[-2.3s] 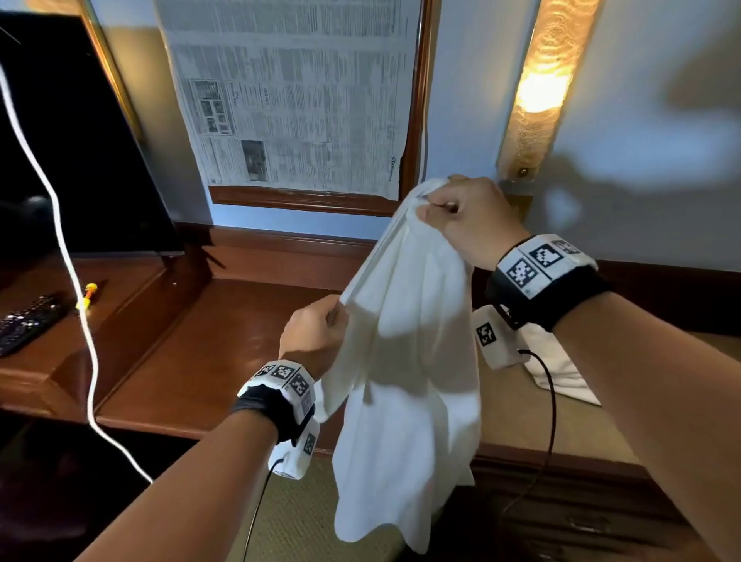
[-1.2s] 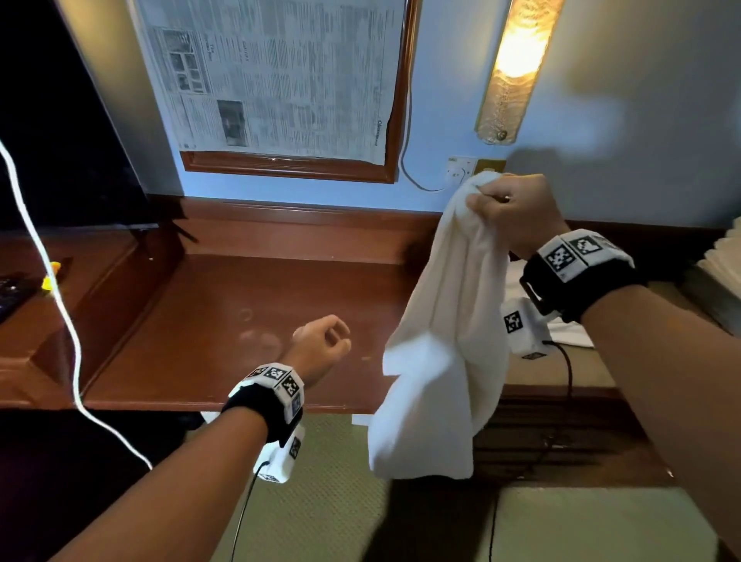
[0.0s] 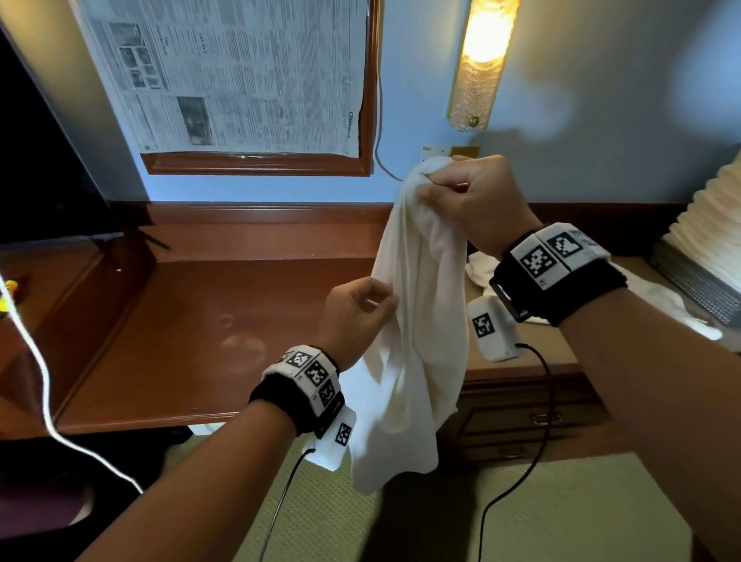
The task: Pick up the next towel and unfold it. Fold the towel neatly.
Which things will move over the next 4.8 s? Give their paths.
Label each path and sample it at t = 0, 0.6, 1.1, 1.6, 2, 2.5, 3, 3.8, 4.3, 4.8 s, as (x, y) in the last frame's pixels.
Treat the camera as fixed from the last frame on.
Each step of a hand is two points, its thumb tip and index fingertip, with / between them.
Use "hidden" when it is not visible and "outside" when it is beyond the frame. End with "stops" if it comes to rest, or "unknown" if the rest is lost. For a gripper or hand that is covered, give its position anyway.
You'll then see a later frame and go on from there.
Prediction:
white hotel towel with gold lettering: (415, 330) (397, 327) (382, 342) (393, 358) (388, 375) (326, 395) (306, 423) (304, 336) (309, 314) (303, 322)
left hand: (396, 302)/(391, 303) (285, 341)/(282, 345) (284, 318)/(273, 342) (271, 372)/(274, 361) (277, 386)/(242, 391) (178, 324)/(185, 323) (106, 370)/(119, 369) (113, 273)/(126, 274) (238, 243)/(235, 248) (264, 313)/(251, 293)
right hand: (420, 184)/(444, 206) (451, 170)/(466, 196) (434, 191)/(436, 200) (455, 230)/(457, 232) (444, 248)/(446, 249) (425, 300)/(427, 308) (491, 348)/(487, 343) (449, 259)/(451, 250) (397, 256)/(406, 251) (365, 316)/(376, 300)

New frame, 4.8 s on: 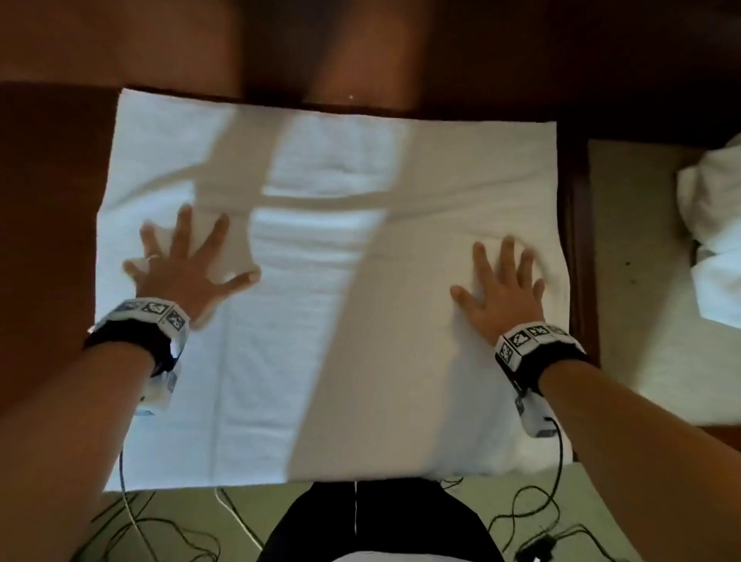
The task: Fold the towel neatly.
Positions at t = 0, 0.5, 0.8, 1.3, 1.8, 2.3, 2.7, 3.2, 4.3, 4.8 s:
white hotel towel with gold lettering: (336, 295) (326, 286) (321, 290) (320, 280) (318, 287) (311, 297) (314, 310) (325, 305) (342, 336) (346, 277)
left hand: (256, 276)/(223, 215) (263, 330)/(226, 264) (262, 278)/(233, 211) (256, 334)/(221, 279) (257, 415)/(229, 359) (303, 455)/(287, 398) (314, 484)/(293, 407) (256, 495)/(287, 431) (106, 368)/(107, 396) (195, 314)/(185, 259)
right hand: (455, 289)/(478, 247) (459, 330)/(486, 284) (450, 273)/(479, 231) (447, 324)/(477, 278) (454, 403)/(477, 358) (537, 412)/(550, 408) (563, 437)/(567, 444) (458, 468)/(446, 413) (558, 367)/(534, 345) (511, 291)/(511, 262)

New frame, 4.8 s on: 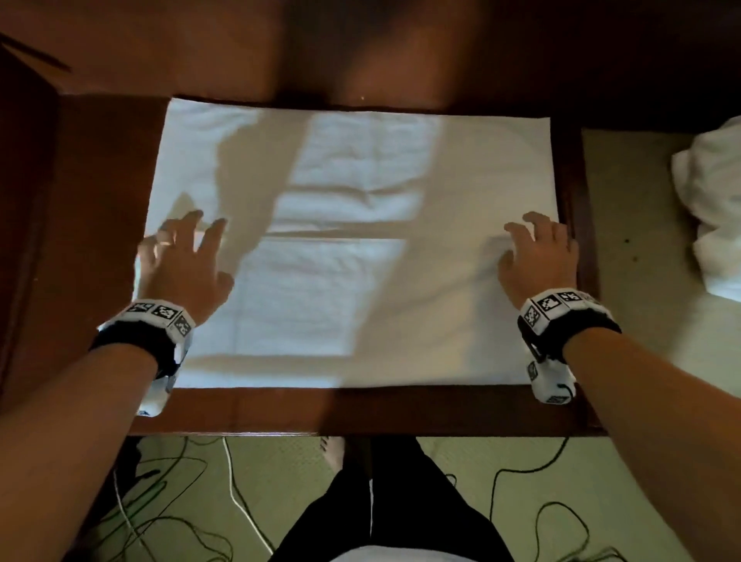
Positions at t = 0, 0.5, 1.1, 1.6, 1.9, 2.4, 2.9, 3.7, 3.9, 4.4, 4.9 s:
white hotel towel with gold lettering: (357, 249) (354, 267) (341, 264) (347, 267) (354, 273) (352, 291) (351, 287) (358, 315) (351, 356) (344, 356) (344, 320)
left hand: (223, 278)/(216, 231) (289, 361)/(274, 314) (328, 352)/(302, 300) (262, 338)/(246, 288) (258, 345)/(243, 294) (268, 281)/(256, 263) (281, 175)/(280, 141) (240, 199)/(208, 203) (222, 300)/(196, 297) (244, 425)/(245, 395) (254, 397)/(269, 356)
right hand: (511, 261)/(510, 234) (448, 339)/(469, 301) (507, 315)/(531, 282) (417, 334)/(427, 289) (425, 334)/(427, 293) (461, 275)/(461, 277) (482, 182)/(476, 147) (523, 196)/(528, 204) (530, 280)/(538, 285) (517, 429)/(511, 394) (526, 385)/(509, 349)

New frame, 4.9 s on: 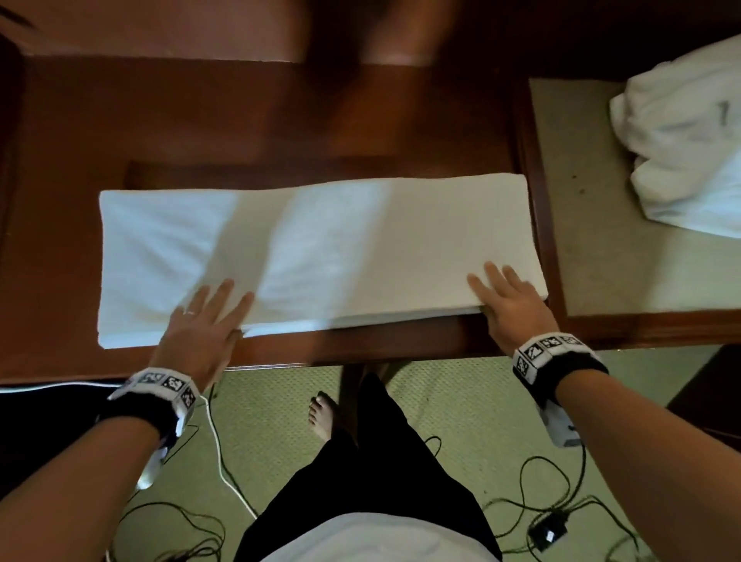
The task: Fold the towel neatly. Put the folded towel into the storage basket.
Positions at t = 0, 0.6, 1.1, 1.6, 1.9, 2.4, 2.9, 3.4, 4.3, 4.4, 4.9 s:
white hotel towel with gold lettering: (318, 257) (323, 259) (323, 266) (309, 271) (304, 271) (286, 267) (451, 128) (420, 194) stops
left hand: (235, 332)/(247, 293) (206, 335)/(209, 296) (271, 312)/(260, 275) (279, 293)/(258, 251) (289, 279)/(261, 237) (274, 272)/(241, 234) (337, 283)/(327, 268) (345, 232)/(343, 188) (336, 247)/(350, 233) (328, 251)/(341, 240) (379, 249)/(355, 232)
right hand: (490, 307)/(473, 275) (433, 314)/(409, 284) (363, 303)/(363, 272) (355, 292)/(362, 251) (465, 277)/(494, 245) (479, 264)/(491, 263) outside (413, 276)/(405, 250) (444, 296)/(446, 280) (437, 310)/(434, 288) (430, 281)/(441, 277)

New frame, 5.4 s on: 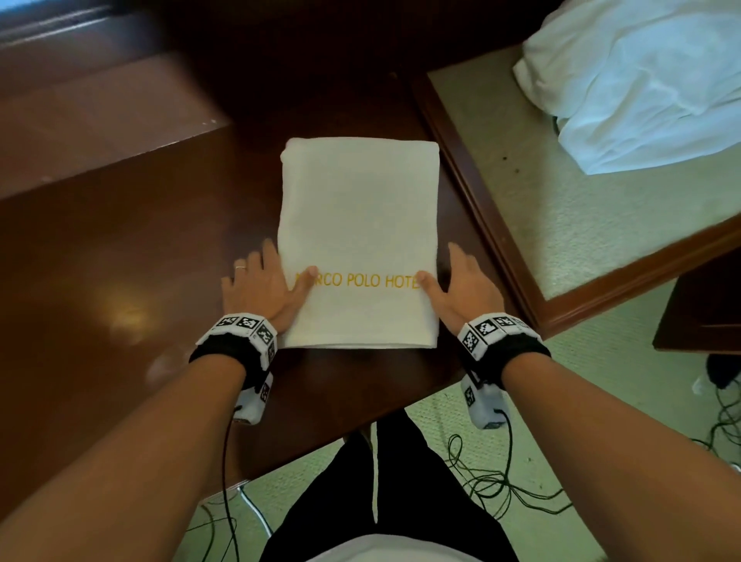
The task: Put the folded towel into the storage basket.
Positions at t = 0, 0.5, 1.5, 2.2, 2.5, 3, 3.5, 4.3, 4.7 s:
white hotel towel with gold lettering: (360, 241) (367, 259) outside outside outside outside outside outside outside
left hand: (313, 269)/(268, 247) (333, 284)/(299, 281) outside outside outside outside outside outside outside
right hand: (421, 274)/(449, 250) (407, 286)/(430, 286) outside outside outside outside outside outside outside

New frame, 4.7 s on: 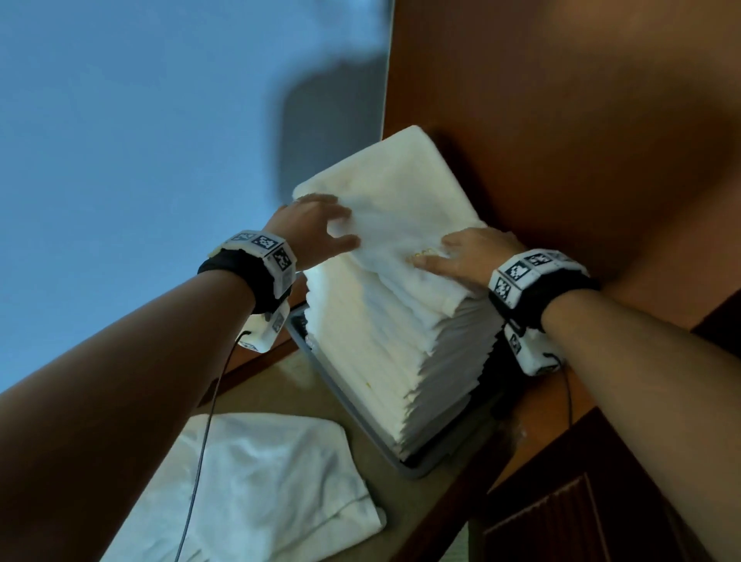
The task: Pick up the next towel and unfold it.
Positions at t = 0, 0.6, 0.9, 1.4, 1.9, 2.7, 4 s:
white hotel towel with gold lettering: (394, 214) (317, 227) stops
white hotel towel with gold lettering: (75, 490) (75, 490) (75, 490) (153, 541) outside outside outside
left hand: (359, 237)/(349, 212) (3, 543)/(9, 517) outside outside outside unknown
right hand: (411, 256)/(444, 253) (195, 482)/(214, 489) (139, 551)/(168, 549) (138, 508)/(185, 494) outside unknown

